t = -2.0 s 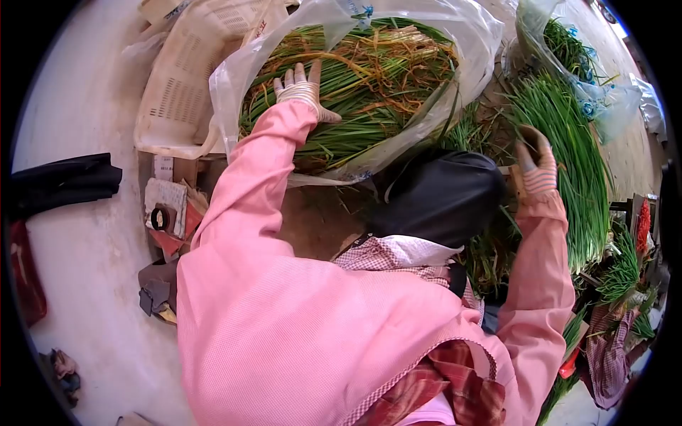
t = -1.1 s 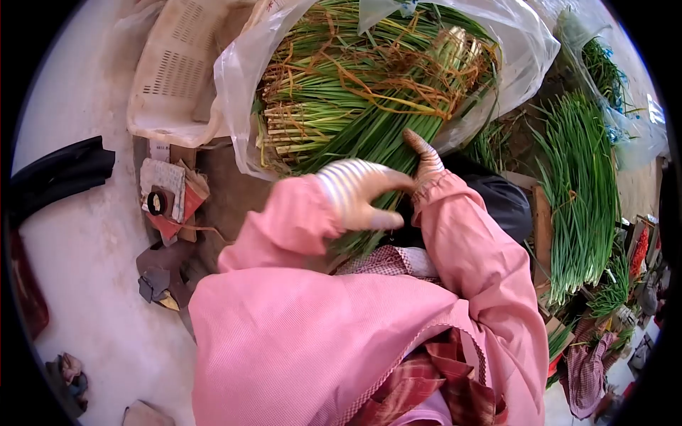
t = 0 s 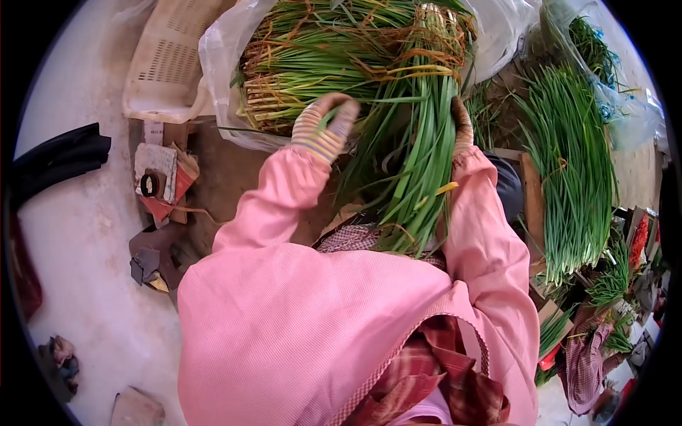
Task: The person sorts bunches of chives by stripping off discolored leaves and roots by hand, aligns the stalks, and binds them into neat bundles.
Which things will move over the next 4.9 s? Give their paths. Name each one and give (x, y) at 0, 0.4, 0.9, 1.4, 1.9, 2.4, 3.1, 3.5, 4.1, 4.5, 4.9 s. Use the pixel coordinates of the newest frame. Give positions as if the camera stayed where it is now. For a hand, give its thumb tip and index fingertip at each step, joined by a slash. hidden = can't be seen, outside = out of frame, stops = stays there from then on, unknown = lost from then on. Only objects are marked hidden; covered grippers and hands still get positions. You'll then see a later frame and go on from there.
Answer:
large bunch of chives with yellowed leaves: (426, 122) (424, 129) (439, 107) (537, 128) (542, 316) (532, 264) (584, 270) (574, 318) (539, 272) (551, 316) (574, 253)
left hand: (358, 110)/(354, 106) (388, 120)/(410, 131) (428, 201)/(437, 158) (337, 81)/(329, 46) (340, 84)/(331, 49) (435, 128)/(446, 81) (577, 269)/(583, 278) (525, 318)/(559, 291) (541, 263)/(572, 235) (571, 375)/(588, 360) (629, 322)/(633, 306)
right hand: (458, 100)/(440, 94) (458, 99)/(429, 99) (430, 149)/(419, 144) (566, 193)/(556, 166) (579, 403)/(601, 363) (575, 194)/(566, 162) (527, 352)/(551, 325) (584, 335)/(603, 321) (562, 280)/(579, 263) (595, 358)/(609, 336) (547, 279)/(572, 264)

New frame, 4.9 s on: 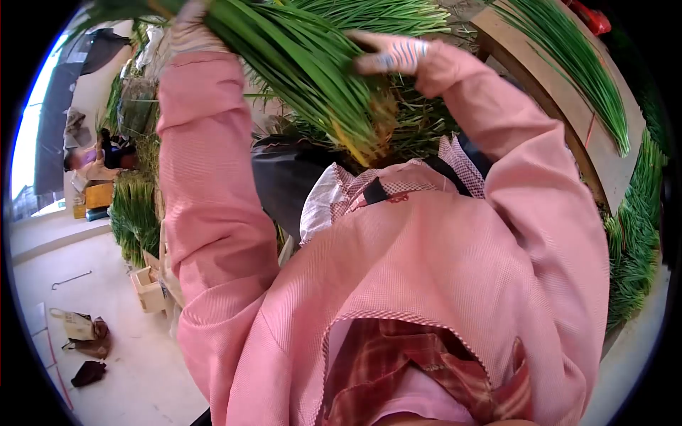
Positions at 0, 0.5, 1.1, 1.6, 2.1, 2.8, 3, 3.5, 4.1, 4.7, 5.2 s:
large bunch of chives with yellowed leaves: (293, 59) (266, 46) (248, 18) (205, 4) outside (196, 31) (176, 38) (202, 61) (202, 86) (226, 78) (178, 65)
left hand: outside (165, 1)/outside outside unknown
right hand: (353, 66)/(338, 32) (399, 89)/(382, 67) (422, 72)/(420, 70) (434, 62)/(431, 60) (288, 77)/(274, 38) (412, 113)/(411, 105) (404, 88)/(404, 83) (405, 87)/(401, 86) (374, 65)/(372, 58) (351, 72)/(350, 60) (413, 140)/(410, 124)

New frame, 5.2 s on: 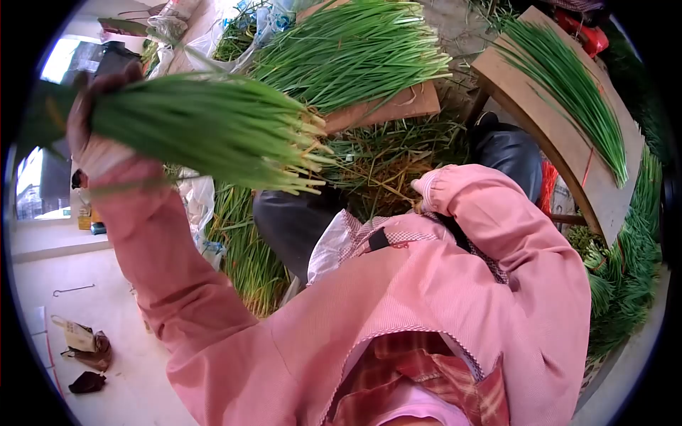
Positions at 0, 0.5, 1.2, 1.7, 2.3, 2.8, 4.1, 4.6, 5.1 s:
large bunch of chives with yellowed leaves: (192, 126) (338, 22) (339, 61) (327, 69) (327, 53) hidden hidden hidden hidden
pile of green chives: (346, 55) (346, 55) (346, 55) (346, 55) (309, 29) (334, 93) stops
small handful of chive stalks: hidden hidden hidden hidden hidden (344, 79) (360, 95) (366, 108) (346, 118)
left hand: (80, 104)/(93, 83) (250, 15)/(261, 12) (273, 63)/(279, 67) (339, 104)/(338, 104) (355, 76)/(353, 72) (336, 92)/(334, 91) (372, 102)/(379, 105) (382, 118)/(382, 120) (387, 129)/(390, 131)
right hand: (416, 193)/(413, 176) (426, 182)/(425, 169) (380, 70)/(359, 34) (385, 74)/(365, 36) (381, 56)/(363, 26) (434, 148)/(427, 139) (412, 139)/(411, 129) (427, 118)/(425, 110) (398, 145)/(398, 135)

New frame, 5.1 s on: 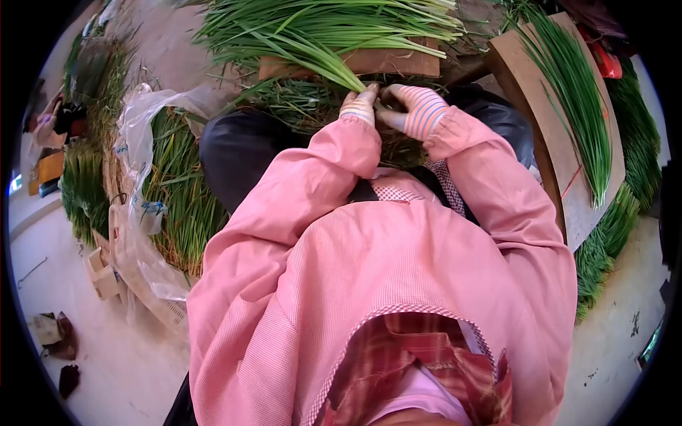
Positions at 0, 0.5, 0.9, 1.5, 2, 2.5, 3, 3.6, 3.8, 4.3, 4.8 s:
small handful of chive stalks: (325, 62) (279, 102) (240, 127) (318, 100) (295, 113) (313, 102) (301, 105) (306, 75) (304, 82) (329, 75) (319, 23)
left hand: (374, 83)/(374, 85) (321, 143)/(317, 135) (281, 164)/(281, 137) (341, 146)/(342, 131) (317, 160)/(307, 141) (344, 154)/(323, 127) (325, 151)/(309, 129) (342, 90)/(344, 88) (333, 90)/(338, 89) (335, 76)/(355, 74) outside
right hand: (385, 107)/(386, 95) (317, 126)/(298, 91) (392, 34)/(389, 29) (333, 117)/(332, 116) (398, 118)/(396, 108) (332, 127)/(320, 111) (356, 65)/(360, 54) (354, 111)/(353, 108) (359, 108)/(355, 107) (357, 129)/(351, 133) (393, 136)/(387, 140)

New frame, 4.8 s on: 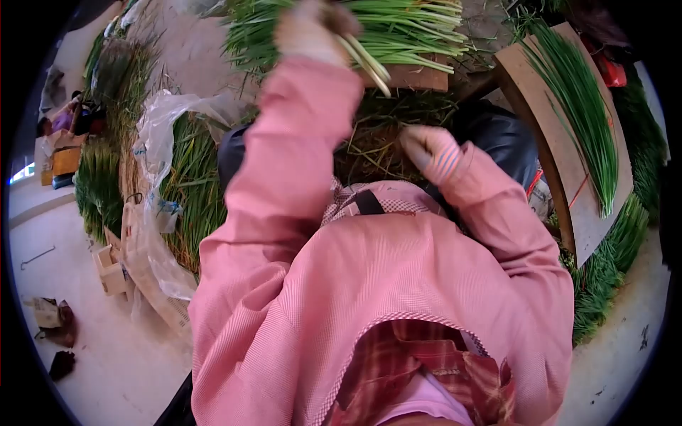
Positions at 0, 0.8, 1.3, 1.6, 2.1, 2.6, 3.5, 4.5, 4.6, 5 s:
small handful of chive stalks: (336, 37) (342, 60) (240, 56) (302, 75) (279, 90) (305, 73) (297, 114) (305, 105) (312, 95) (238, 62)
left hand: outside/(331, 2) (382, 79)/(383, 79) (287, 42)/(294, 36) (327, 70)/(337, 66) (306, 76)/(310, 73) (358, 77)/(375, 75) (337, 118)/(332, 105) (333, 121)/(336, 110) (337, 108)/(347, 104) (278, 55)/(278, 42)
right hand: (403, 144)/(398, 148) (394, 105)/(389, 105) (444, 70)/(447, 56) (450, 46)/(457, 30) unknown

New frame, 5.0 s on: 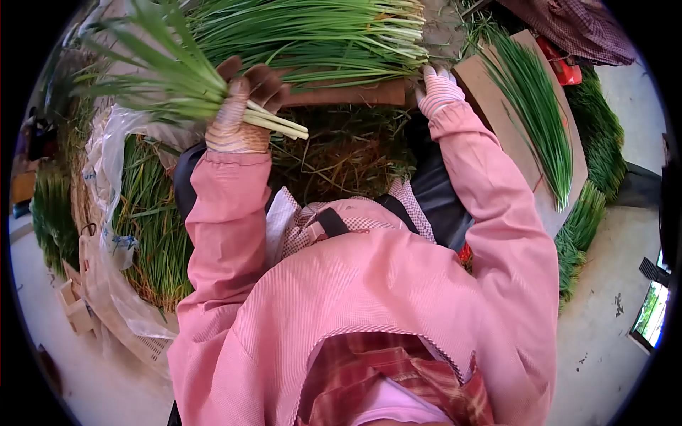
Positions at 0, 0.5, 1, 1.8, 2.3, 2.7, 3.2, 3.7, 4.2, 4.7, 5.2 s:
small handful of chive stalks: (192, 87) (259, 110) (269, 110) (278, 89) (281, 106) (171, 79) (216, 75) (234, 58) (212, 107) (287, 103) (262, 86)
left hand: (237, 80)/(236, 63) (298, 114)/(307, 127) (314, 121)/(309, 128) (319, 111)/(317, 120) (324, 132)/(316, 139) (230, 81)/(225, 92) (263, 78)/(254, 68) (259, 72)/(276, 66) (261, 105)/(263, 100) (335, 112)/(332, 122) (304, 94)/(302, 99)
right hand: (417, 88)/(425, 71) (402, 96)/(404, 93) (343, 137)/(342, 140) (356, 131)/(354, 127) (332, 145)/(333, 146) (364, 149)/(372, 144) (384, 78)/(381, 72) (408, 22)/(407, 9) (447, 18)/(445, 24) (368, 150)/(359, 141) (388, 105)/(392, 99)

